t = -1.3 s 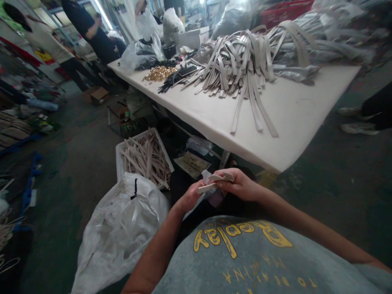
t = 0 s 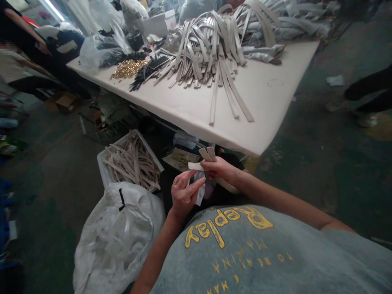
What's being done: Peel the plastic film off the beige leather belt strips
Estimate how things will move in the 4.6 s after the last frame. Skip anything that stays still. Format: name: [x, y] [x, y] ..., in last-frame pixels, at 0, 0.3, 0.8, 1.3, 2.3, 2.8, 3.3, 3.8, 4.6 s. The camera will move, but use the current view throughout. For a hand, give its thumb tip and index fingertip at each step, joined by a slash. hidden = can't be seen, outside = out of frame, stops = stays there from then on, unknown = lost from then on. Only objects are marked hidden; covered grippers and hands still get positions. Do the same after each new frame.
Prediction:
bunch of beige leather strips: [209, 158] [208, 151] [199, 163] [212, 172] [203, 172] [212, 170] [224, 170] [218, 169] [221, 172]
translucent plastic film sleeve: [200, 184] [198, 178] [198, 182] [179, 169] [187, 171] [185, 168] [189, 164] [185, 165] [201, 168]
left hand: [200, 185]/[205, 180] [199, 201]/[197, 192] [207, 193]/[207, 196] [173, 164]/[177, 168] [189, 168]/[189, 170] [194, 170]/[195, 170] [192, 164]/[194, 164] [190, 164]/[191, 163] [205, 168]/[206, 167]
right hand: [200, 163]/[205, 167] [198, 157]/[203, 162] [190, 170]/[199, 172] [204, 175]/[211, 180] [201, 176]/[205, 181] [209, 175]/[218, 182] [213, 172]/[222, 180] [212, 171]/[221, 178] [216, 173]/[225, 180]

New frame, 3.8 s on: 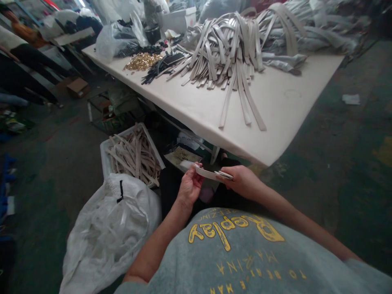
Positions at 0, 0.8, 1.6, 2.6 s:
bunch of beige leather strips: [223, 175] [225, 178] [223, 177] [259, 193]
translucent plastic film sleeve: [189, 166] [205, 171] [204, 171] [185, 187]
left hand: [195, 166]/[196, 165] [210, 171]/[210, 170] [208, 172]/[209, 171] [153, 144]/[154, 140]
right hand: [217, 176]/[225, 185] [221, 179]/[229, 187] [220, 177]/[226, 186] [247, 194]/[238, 204]

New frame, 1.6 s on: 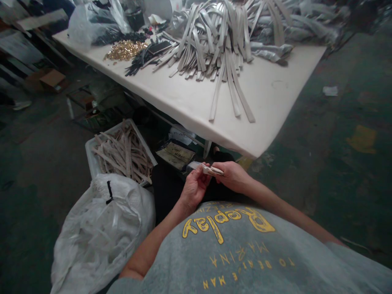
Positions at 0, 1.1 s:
bunch of beige leather strips: [214, 171] [249, 185]
translucent plastic film sleeve: [196, 166] [176, 183]
left hand: [199, 166]/[201, 165] [141, 140]/[142, 136]
right hand: [212, 171]/[218, 179] [238, 187]/[229, 197]

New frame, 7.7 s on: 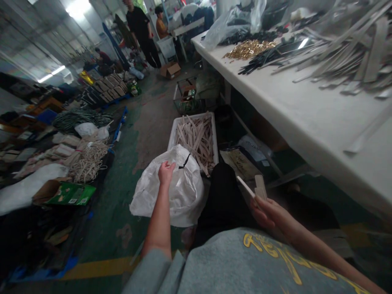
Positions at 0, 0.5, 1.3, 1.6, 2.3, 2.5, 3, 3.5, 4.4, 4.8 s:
bunch of beige leather strips: [257, 193] [263, 191] [314, 175] [312, 173] [310, 178] [304, 176] [316, 201] [295, 209] [280, 204] [270, 202]
translucent plastic film sleeve: hidden [185, 150] [283, 181] [283, 187] [290, 191] [281, 196] [263, 188] [259, 183] hidden hidden
left hand: [175, 164]/[172, 162] [190, 150]/[190, 152] [278, 218]/[274, 205] [295, 220]/[293, 221] [306, 231]/[296, 230] [292, 216]/[288, 217] [269, 189]/[263, 191] [261, 185]/[257, 187] [176, 176]/[173, 176] [169, 188]/[169, 190]
right hand: [254, 196]/[257, 210] [261, 193]/[256, 201] [292, 181]/[287, 178] [293, 182]/[286, 178] [292, 186]/[288, 182] [290, 175]/[279, 176] [308, 203]/[291, 212] [292, 212]/[290, 237] [278, 208]/[276, 227] [265, 206]/[268, 227]

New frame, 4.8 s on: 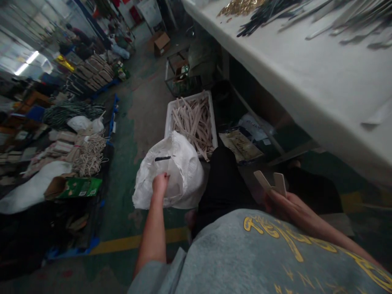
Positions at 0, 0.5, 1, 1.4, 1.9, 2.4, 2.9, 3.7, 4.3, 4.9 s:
bunch of beige leather strips: [273, 185] [284, 175] [287, 154] [317, 144] outside [332, 161] [315, 166] [298, 176] [329, 165] [312, 171]
translucent plastic film sleeve: hidden hidden [267, 180] [277, 174] [328, 168] [311, 169] [290, 171] [274, 187] [298, 184] [278, 177]
left hand: [169, 176]/[170, 178] [177, 143]/[178, 145] [273, 203]/[286, 203] [248, 192]/[259, 195] [229, 165]/[240, 162] [306, 177]/[308, 166] [281, 173]/[287, 178] [277, 168]/[287, 171] unknown
right hand: [268, 190]/[269, 208] [281, 179]/[273, 194] [276, 161]/[260, 171] [294, 158]/[279, 153] [384, 143]/[357, 138] [313, 167]/[296, 165] [311, 169]/[283, 188] [282, 193]/[284, 197] [300, 176]/[307, 187] [305, 176]/[285, 185]

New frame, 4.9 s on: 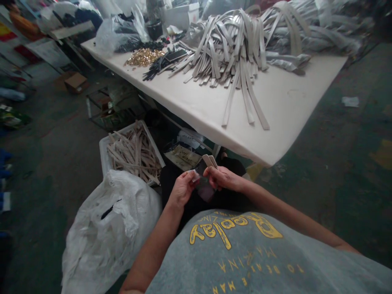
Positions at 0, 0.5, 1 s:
bunch of beige leather strips: [211, 163] [203, 175] [203, 174]
translucent plastic film sleeve: [198, 176] [191, 169] [191, 169]
left hand: [196, 171]/[195, 174] [187, 163]/[189, 167] [194, 168]/[194, 171]
right hand: [206, 170]/[205, 180] [198, 182]/[209, 196] [203, 179]/[207, 191]

